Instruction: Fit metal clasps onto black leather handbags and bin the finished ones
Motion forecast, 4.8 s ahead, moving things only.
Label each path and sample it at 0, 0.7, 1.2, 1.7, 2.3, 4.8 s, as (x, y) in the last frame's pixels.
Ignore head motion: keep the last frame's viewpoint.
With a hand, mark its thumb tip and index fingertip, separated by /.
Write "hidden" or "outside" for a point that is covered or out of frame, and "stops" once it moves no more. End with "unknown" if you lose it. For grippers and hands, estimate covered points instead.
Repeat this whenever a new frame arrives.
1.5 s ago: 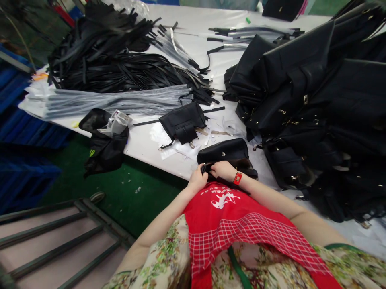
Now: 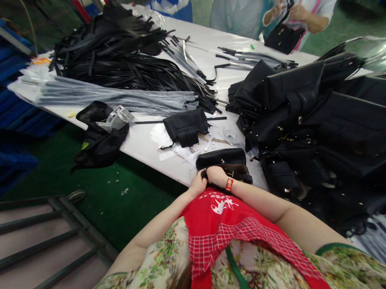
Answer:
left hand: (205, 179)/(205, 169) (205, 179)/(205, 169) (205, 178)/(205, 168) (203, 177)/(204, 168) (203, 176)/(204, 168) (187, 162)/(188, 164)
right hand: (208, 177)/(208, 177) (209, 176)/(210, 175) (208, 175)/(208, 177) (209, 175)/(208, 176) (209, 175)/(207, 176) (228, 163)/(227, 167)

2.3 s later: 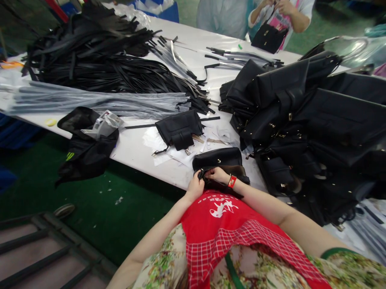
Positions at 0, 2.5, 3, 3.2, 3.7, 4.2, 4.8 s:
black leather handbag with gold clasp: (220, 165) (217, 164) (218, 155) (218, 155) (219, 156) (242, 153) (243, 153)
left hand: (201, 179)/(201, 170) (183, 166)/(185, 168) (199, 163)/(199, 162) (200, 163)/(200, 163) (200, 166)/(202, 164) (225, 175)/(225, 172) (225, 176)/(222, 172)
right hand: (206, 177)/(205, 178) (225, 164)/(224, 167) (227, 156)/(224, 158) (225, 154)/(222, 155) (222, 146)/(223, 146) (239, 170)/(237, 173) (240, 174)/(240, 179)

